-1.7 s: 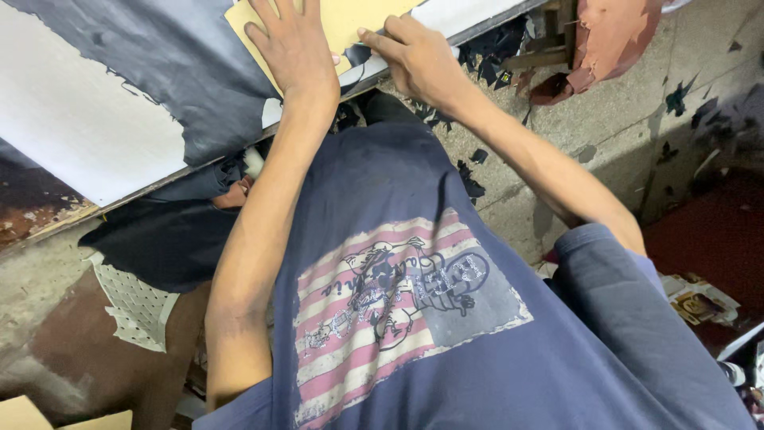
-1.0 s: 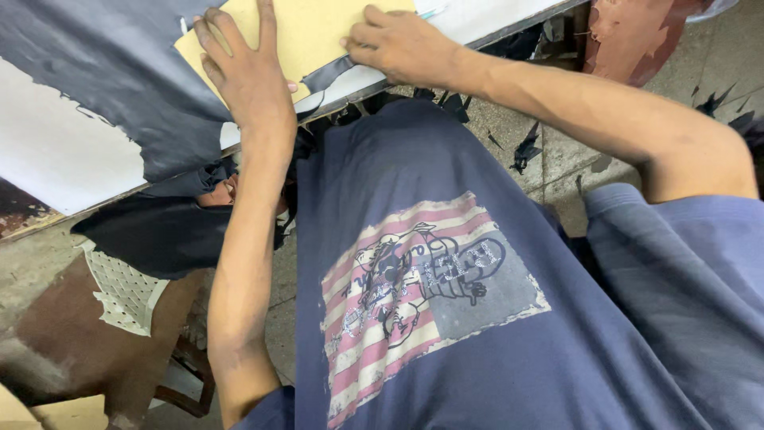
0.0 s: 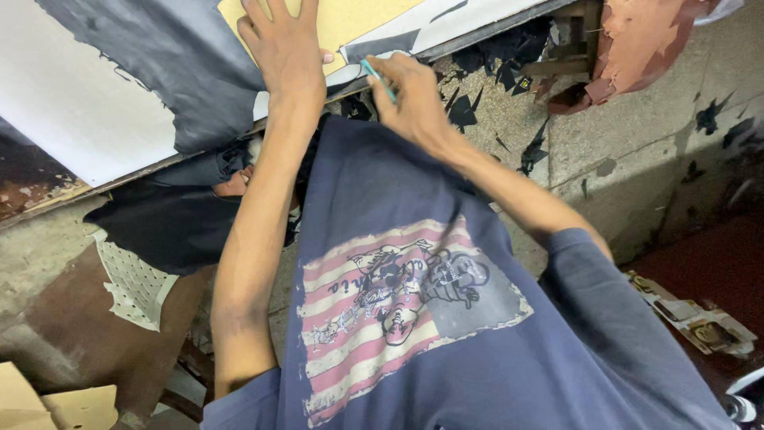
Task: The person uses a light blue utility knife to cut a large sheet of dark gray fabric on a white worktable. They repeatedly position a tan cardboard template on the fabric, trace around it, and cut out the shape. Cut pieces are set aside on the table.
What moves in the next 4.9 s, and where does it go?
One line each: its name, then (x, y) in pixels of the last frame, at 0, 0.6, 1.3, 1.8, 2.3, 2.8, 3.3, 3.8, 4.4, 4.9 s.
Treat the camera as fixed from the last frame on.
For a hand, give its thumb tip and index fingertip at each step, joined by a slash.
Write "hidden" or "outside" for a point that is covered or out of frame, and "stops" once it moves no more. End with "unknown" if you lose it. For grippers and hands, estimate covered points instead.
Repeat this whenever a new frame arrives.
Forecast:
light blue utility knife: (378, 79) (373, 83) outside (521, 77) (544, 20) outside outside outside outside outside
large dark gray fabric sheet: (179, 54) (179, 54) (179, 54) (179, 54) (179, 54) outside outside outside outside outside
notched tan cardboard template: (338, 21) (351, 7) (413, 114) (495, 107) outside hidden hidden hidden hidden hidden
notched dark gray fabric cutout: hidden hidden (373, 5) (442, 75) (437, 26) hidden hidden hidden hidden hidden
left hand: (316, 44)/outside (320, 35)/outside (369, 147)/(369, 119) (389, 132)/(397, 92) (357, 107)/(366, 87) (172, 108)/(167, 131) (154, 115)/(159, 154) outside outside (188, 71)/(127, 64)
right hand: (375, 76)/(371, 57) (383, 85)/(379, 73) outside (510, 91)/(505, 77) outside/(518, 4) outside outside outside outside outside

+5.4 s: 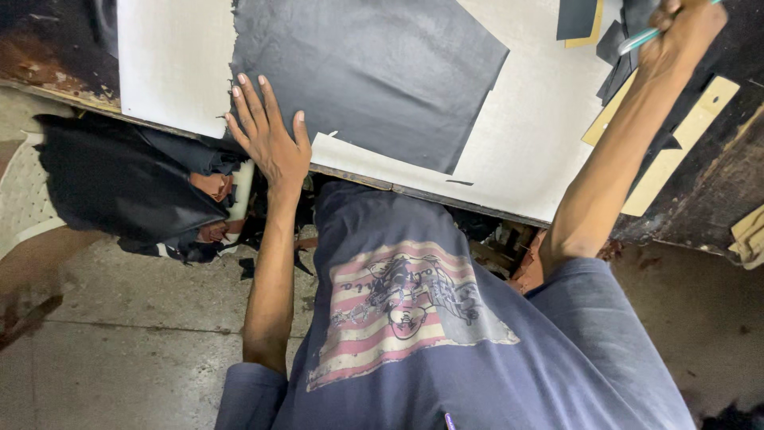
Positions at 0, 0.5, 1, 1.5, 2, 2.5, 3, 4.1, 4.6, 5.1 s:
light blue utility knife: (523, 100) (491, 104) (544, 80) (627, 84) (480, 165) (475, 166) (476, 204) (471, 163) (465, 169) (468, 168)
notched tan cardboard template: hidden (393, 102) (397, 104) (397, 104) (401, 107) (408, 111) (404, 114) (401, 102) (399, 108) (407, 104)
left hand: (300, 111)/(260, 78) (335, 135)/(314, 91) (339, 131)/(333, 100) (340, 125)/(332, 98) (329, 127)/(331, 105) (342, 132)/(345, 111) (349, 121)/(358, 99) (335, 122)/(348, 97) (329, 115)/(343, 94) (340, 119)/(348, 87)

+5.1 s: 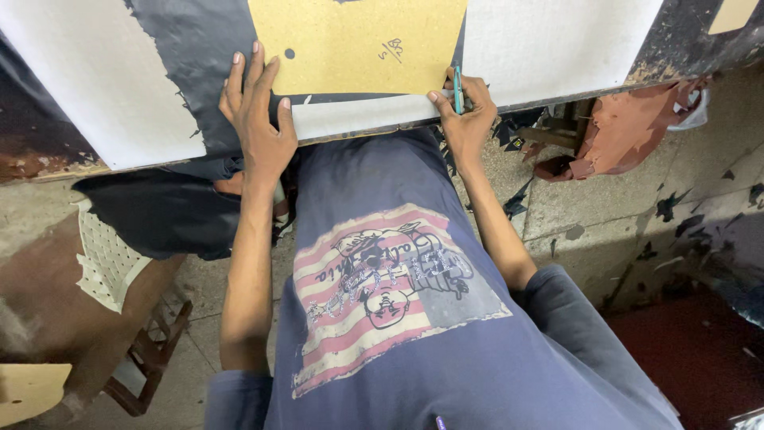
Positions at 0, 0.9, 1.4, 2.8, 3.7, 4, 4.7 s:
light blue utility knife: (457, 91) (465, 86) (467, 86) (463, 113) (277, 12) outside outside
notched tan cardboard template: (356, 45) (355, 42) (355, 37) (358, 45) (346, 25) (345, 10) (307, 8)
left hand: (284, 103)/(275, 63) (284, 99)/(279, 64) (287, 100)/(281, 64) (452, 76)/outside (354, 46)/(304, 22) (355, 37)/(324, 23) (356, 47)/outside
right hand: (432, 97)/(447, 71) (436, 93)/(451, 66) (439, 90)/(451, 69) (465, 120)/(466, 113) (253, 48)/(222, 51) (250, 34)/(234, 41) unknown

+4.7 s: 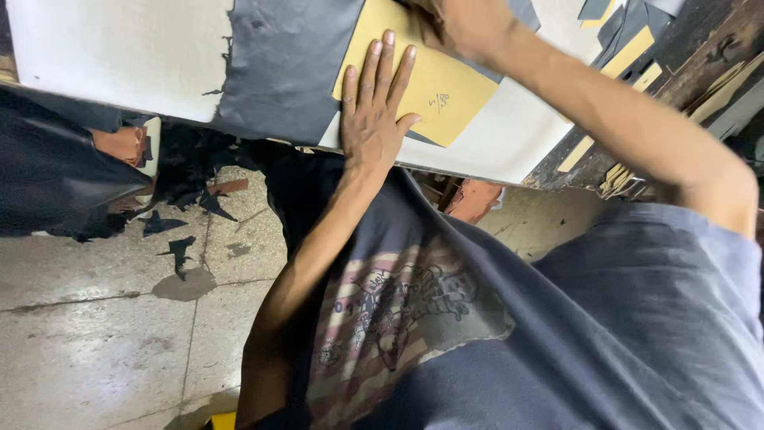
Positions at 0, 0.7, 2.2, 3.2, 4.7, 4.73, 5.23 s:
light blue utility knife: (408, 47) (436, 77) (495, 160) (419, 162) (463, 167) stops
notched tan cardboard template: (418, 81) (419, 109) (394, 113) (400, 104) hidden hidden hidden
left hand: (421, 121)/(411, 53) (417, 142)/(426, 72) (373, 127)/(383, 54) (357, 69)/(351, 46) outside outside (550, 63)/(556, 67)

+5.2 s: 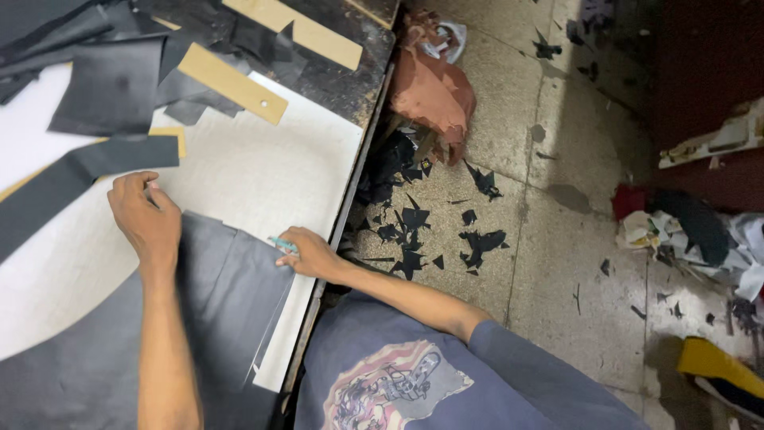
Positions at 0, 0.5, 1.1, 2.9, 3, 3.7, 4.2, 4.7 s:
light blue utility knife: (284, 245) (264, 303) (336, 197) (305, 160) (300, 159) (205, 244) (229, 409) (278, 360)
large dark gray fabric sheet: (119, 352) (119, 352) (119, 352) (119, 352) (119, 352) (124, 372) (102, 393) (136, 373)
notched dark gray fabric cutout: (110, 86) (101, 119) (166, 199) hidden hidden hidden hidden hidden
notched dark gray fabric cutout: (239, 305) (234, 345) (281, 246) hidden hidden hidden hidden hidden
left hand: (151, 195)/(155, 183) (66, 152)/outside (166, 212)/(150, 218) outside outside (225, 428)/(232, 426) outside/(210, 424) (129, 405)/(141, 357)
right hand: (276, 265)/(280, 247) (274, 314)/(267, 298) (304, 219)/(298, 180) (286, 155)/(280, 172) (279, 156)/(277, 173) (197, 261)/(204, 242) (226, 408)/(245, 407) (278, 387)/(286, 377)

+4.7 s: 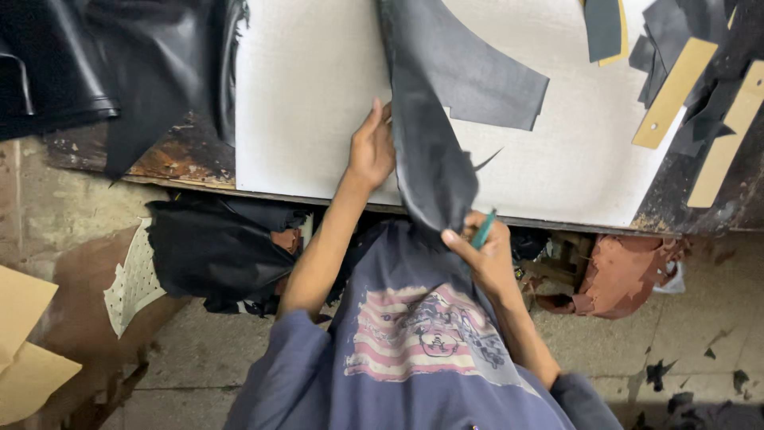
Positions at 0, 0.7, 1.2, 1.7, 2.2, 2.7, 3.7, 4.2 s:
light blue utility knife: (483, 231) (602, 252) (646, 275) (660, 143) (546, 164) (544, 164) (500, 93) (465, 38)
large dark gray fabric sheet: (436, 102) (495, 172) (495, 174) (438, 51) (382, 115) (402, 116) (381, 88) (381, 88)
curved dark fabric strip with tan backing: (604, 29) (604, 29) (604, 29) hidden hidden hidden hidden outside
left hand: (377, 101)/(410, 96) (458, 152)/(457, 126) (494, 103)/(471, 104) outside (280, 126)/(246, 113) (283, 136)/(273, 136) (325, 116)/(305, 82) (333, 124)/(324, 80)
right hand: (445, 238)/(461, 243) (562, 249)/(566, 249) (608, 271)/(611, 274) (620, 131)/(639, 117) (517, 165)/(528, 171) (526, 166)/(536, 166) unknown

